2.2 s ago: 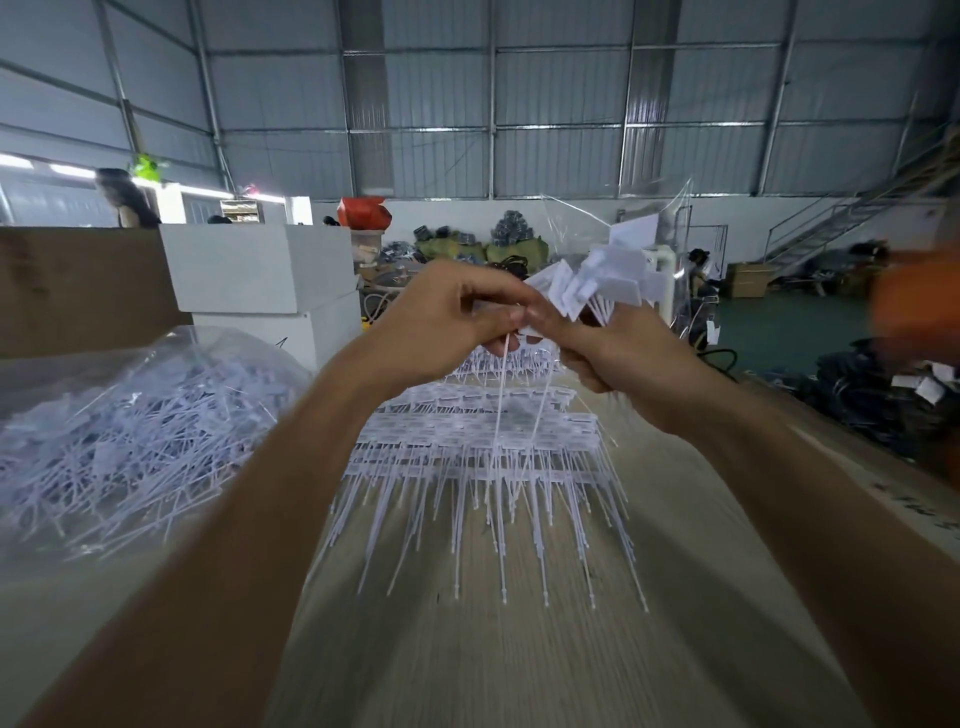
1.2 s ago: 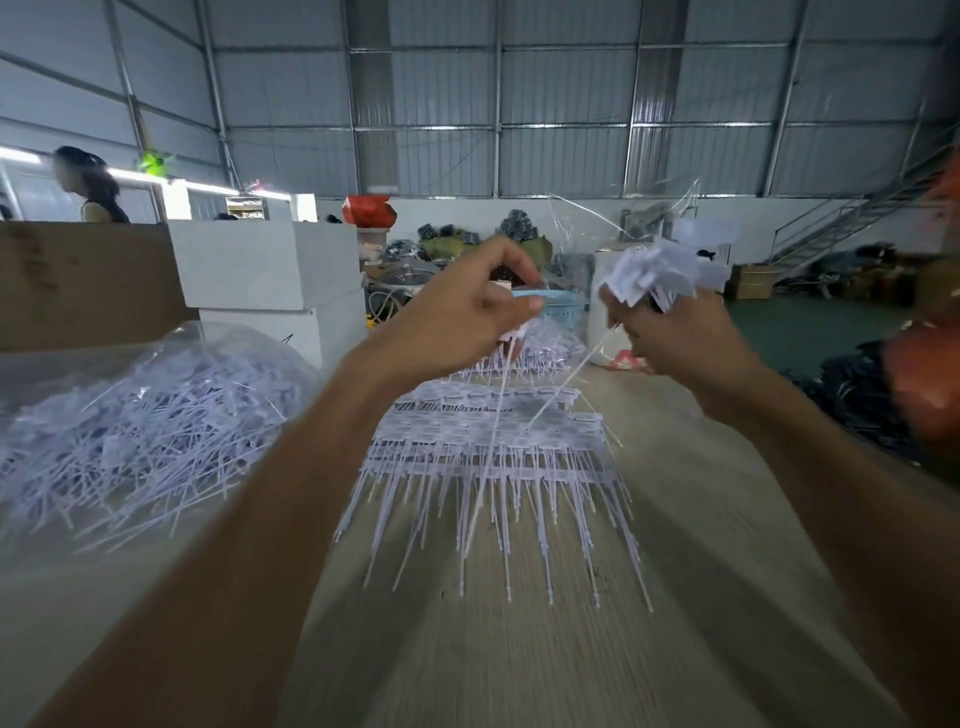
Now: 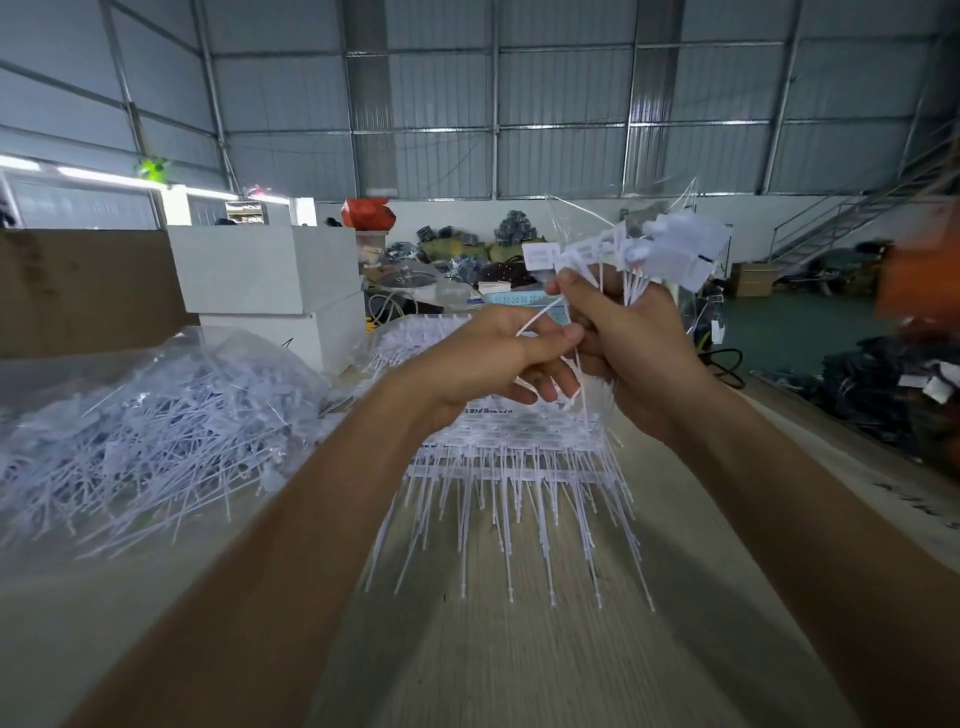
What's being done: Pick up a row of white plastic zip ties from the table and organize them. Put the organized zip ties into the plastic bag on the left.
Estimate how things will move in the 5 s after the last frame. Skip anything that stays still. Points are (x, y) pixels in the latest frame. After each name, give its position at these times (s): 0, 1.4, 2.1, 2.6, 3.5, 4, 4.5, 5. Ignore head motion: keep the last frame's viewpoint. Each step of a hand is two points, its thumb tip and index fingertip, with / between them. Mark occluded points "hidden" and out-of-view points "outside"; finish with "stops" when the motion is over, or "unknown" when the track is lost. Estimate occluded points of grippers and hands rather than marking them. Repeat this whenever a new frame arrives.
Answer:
bunch of white zip ties: (627, 278) (622, 295) (624, 293) (622, 284) (98, 486) (159, 422) hidden hidden
clear plastic bag of zip ties: (156, 440) (156, 440) (156, 440) (156, 440) (156, 440) (156, 440) (112, 417) (118, 412)
left hand: (571, 331)/(562, 360) (559, 294)/(557, 309) (606, 411)/(600, 332) (591, 341)/(589, 356) (62, 522)/(76, 549) (156, 431)/(144, 442) (193, 444)/(190, 395) (168, 451)/(181, 381)
right hand: (568, 276)/(551, 291) (553, 280)/(541, 310) (578, 277)/(541, 311) (560, 270)/(546, 312) (588, 446)/(580, 447) (588, 452)/(579, 451) (220, 438)/(197, 362) (259, 312)/(245, 322)

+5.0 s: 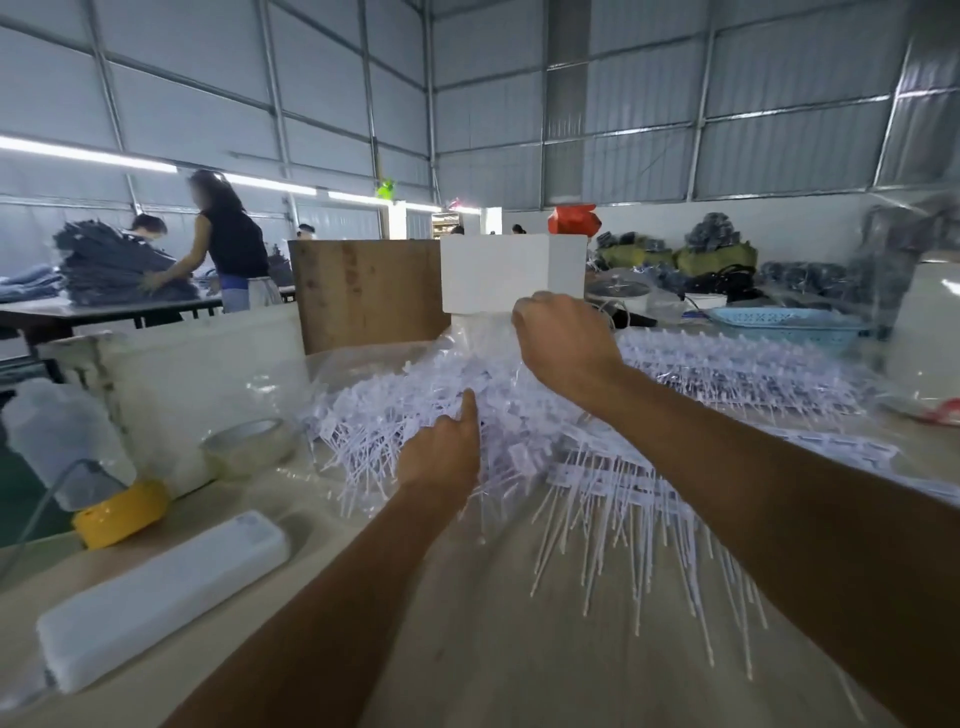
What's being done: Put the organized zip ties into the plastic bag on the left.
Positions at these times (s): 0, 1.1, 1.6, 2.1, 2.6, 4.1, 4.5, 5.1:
clear plastic bag of zip ties: (432, 408) (419, 407) (416, 403) (434, 386) (414, 389) (415, 394) (416, 385) (438, 400)
left hand: (447, 444)/(461, 382) (490, 446)/(488, 384) (497, 437)/(480, 397) (499, 393)/(472, 367) (499, 393)/(470, 355) (466, 484)/(452, 487) (480, 434)/(487, 417) (455, 431)/(461, 394)
right hand: (546, 325)/(532, 334) (453, 374)/(447, 304) (424, 427)/(432, 399) (432, 240)/(406, 247) (508, 430)/(502, 305) (520, 413)/(517, 424) (518, 351)/(506, 361) (583, 426)/(557, 422)

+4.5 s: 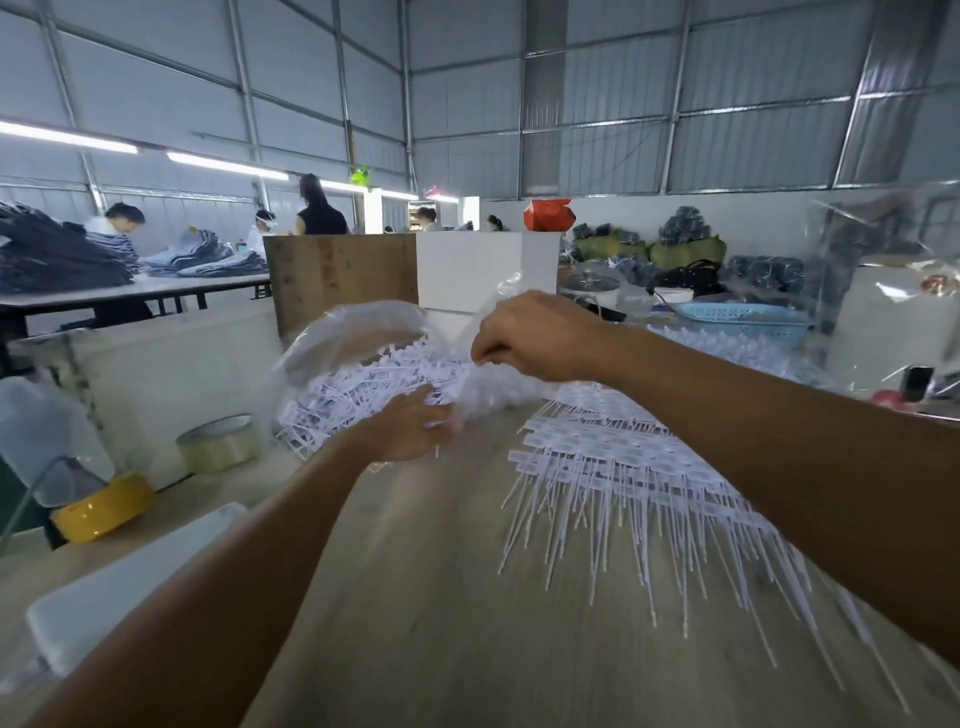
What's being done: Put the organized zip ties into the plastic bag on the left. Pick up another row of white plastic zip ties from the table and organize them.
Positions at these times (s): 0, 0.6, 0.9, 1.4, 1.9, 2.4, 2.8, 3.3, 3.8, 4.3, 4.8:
clear plastic bag of zip ties: (393, 378) (419, 393) (416, 398) (408, 387) (400, 383) (427, 415) stops
row of white zip ties: (683, 474) (683, 474) (683, 474) (683, 474) (683, 474) (683, 474) (683, 474) (707, 483) (713, 493) (780, 450) (787, 446)
left hand: (455, 425)/(461, 409) (431, 422)/(436, 387) (383, 375)/(386, 405) (298, 325)/(284, 276) (419, 434)/(426, 440) (428, 450)/(449, 453) (742, 401)/(742, 396) (718, 472)/(695, 467) (720, 477)/(708, 474) (869, 420)/(844, 436) (836, 402)/(857, 398)
right hand: (489, 347)/(479, 357) (548, 417)/(524, 414) (554, 390)/(543, 358) (563, 268)/(551, 271) (582, 341)/(559, 325) (931, 474)/(904, 462) (855, 479)/(862, 458) (859, 486)/(863, 489) (862, 520)/(873, 502) (884, 401)/(877, 387) (886, 433)/(885, 424)

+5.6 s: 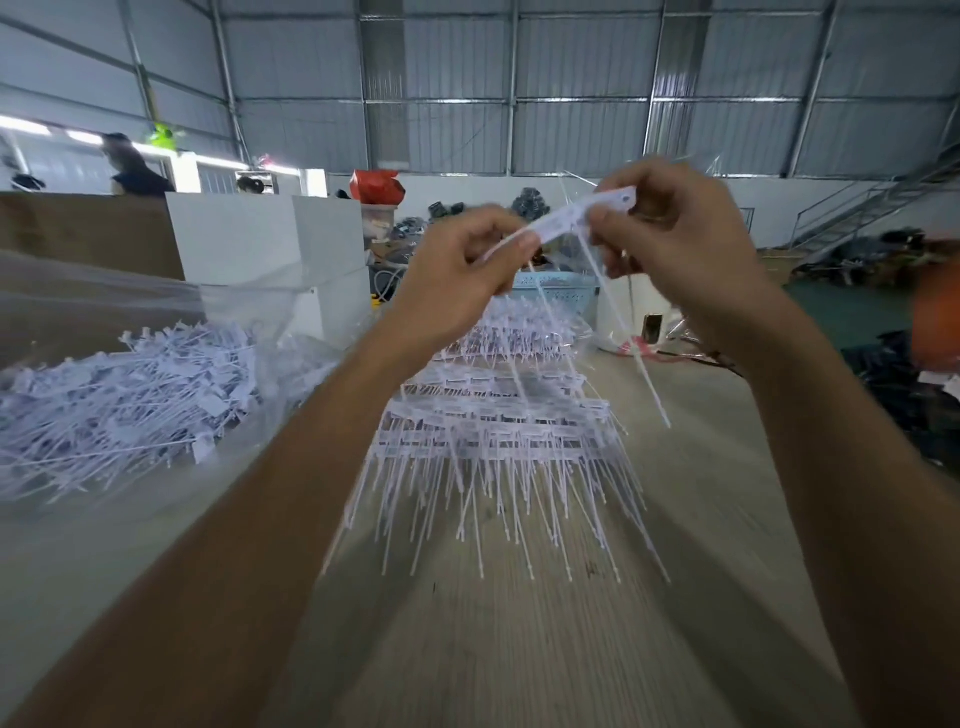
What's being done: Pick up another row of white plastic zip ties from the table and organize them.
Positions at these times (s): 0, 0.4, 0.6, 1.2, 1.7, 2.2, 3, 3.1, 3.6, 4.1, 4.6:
row of white zip ties: (522, 263) hidden hidden hidden hidden hidden (510, 264) (510, 274) (501, 299) (495, 276) (551, 277)

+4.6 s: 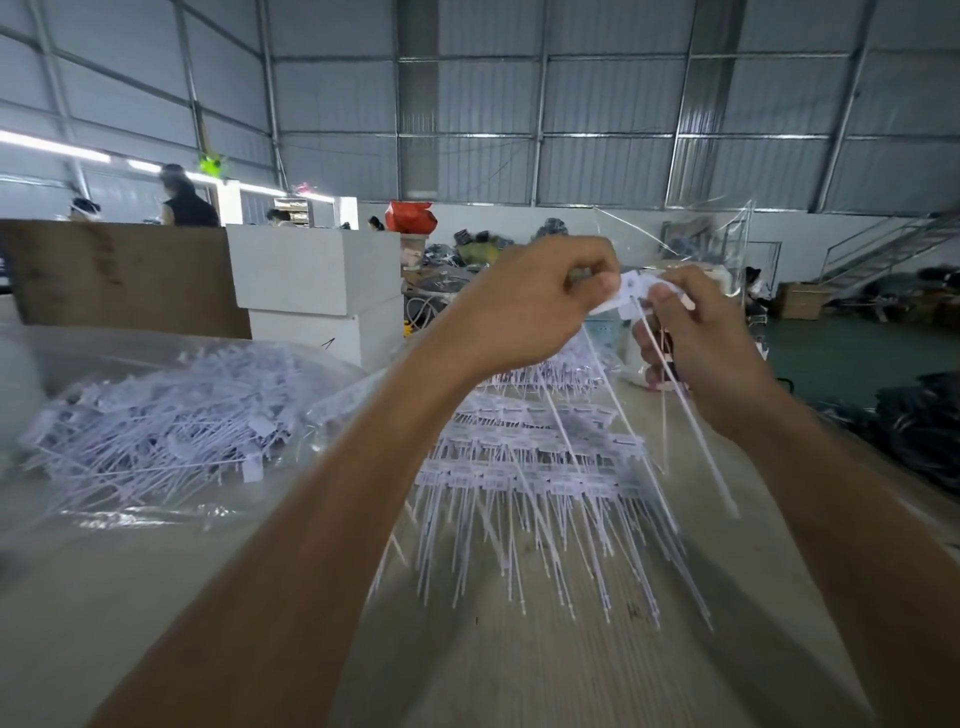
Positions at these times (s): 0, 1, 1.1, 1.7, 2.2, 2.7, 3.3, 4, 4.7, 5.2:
row of white zip ties: (593, 318) (559, 323) (557, 326) (550, 296) (565, 316) (567, 320) (546, 306) (560, 343) (561, 331) (564, 301)
left hand: (612, 273)/(611, 302) (565, 305)/(556, 312) (576, 304)/(561, 308) (546, 276)/(538, 311) (575, 286)/(569, 330) (563, 317)/(548, 315) (536, 280)/(529, 319) (579, 311)/(554, 357) (572, 350)/(553, 323) (548, 269)/(547, 308)
right hand: (655, 286)/(643, 290) (590, 287)/(582, 306) (578, 318)/(564, 316) (585, 286)/(595, 270) (660, 272)/(648, 272) (576, 319)/(570, 312) (575, 295)/(568, 278) (667, 285)/(657, 293) (562, 319)/(552, 334) (592, 290)/(584, 299)

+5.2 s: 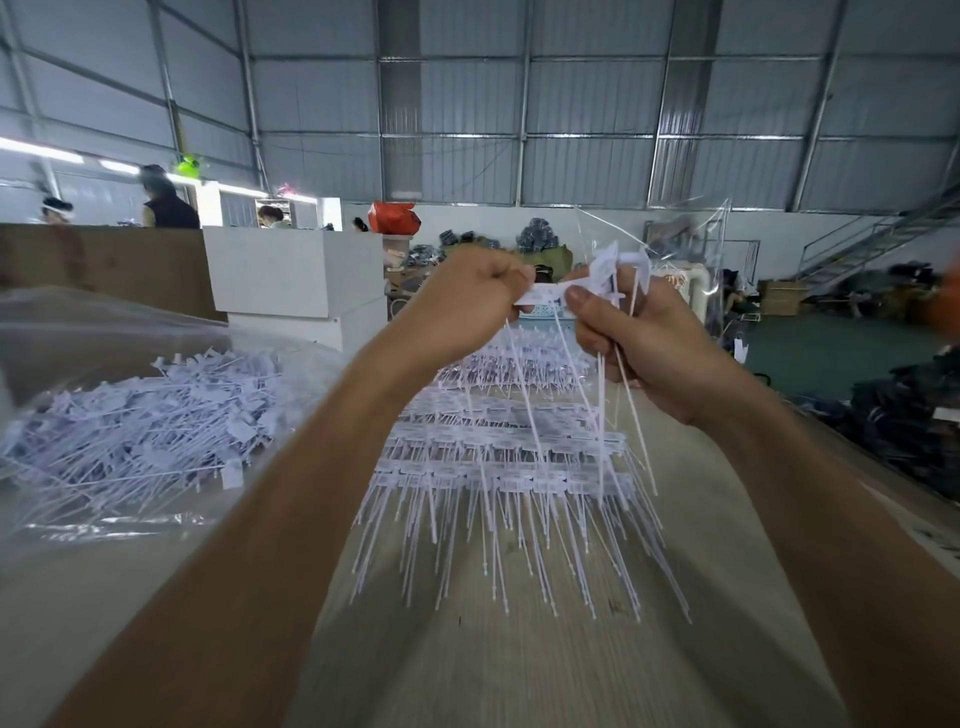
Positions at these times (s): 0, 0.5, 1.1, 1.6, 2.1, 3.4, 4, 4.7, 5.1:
row of white zip ties: (543, 300) (543, 290) (554, 357) (542, 354) (540, 352) (552, 358) (546, 357) (543, 309) (538, 296)
left hand: (526, 268)/(526, 307) (519, 287)/(525, 315) (565, 336)/(537, 368) (543, 335)/(518, 366) (543, 334)/(525, 364) (544, 339)/(532, 369) (546, 342)/(529, 371) (517, 293)/(499, 326) (498, 287)/(509, 311)
right hand: (570, 289)/(562, 298) (578, 293)/(565, 284) (612, 275)/(600, 303) (586, 301)/(576, 314) (563, 351)/(560, 327) (556, 369)/(543, 392) (569, 347)/(542, 384) (553, 306)/(555, 319) (546, 296)/(549, 302)

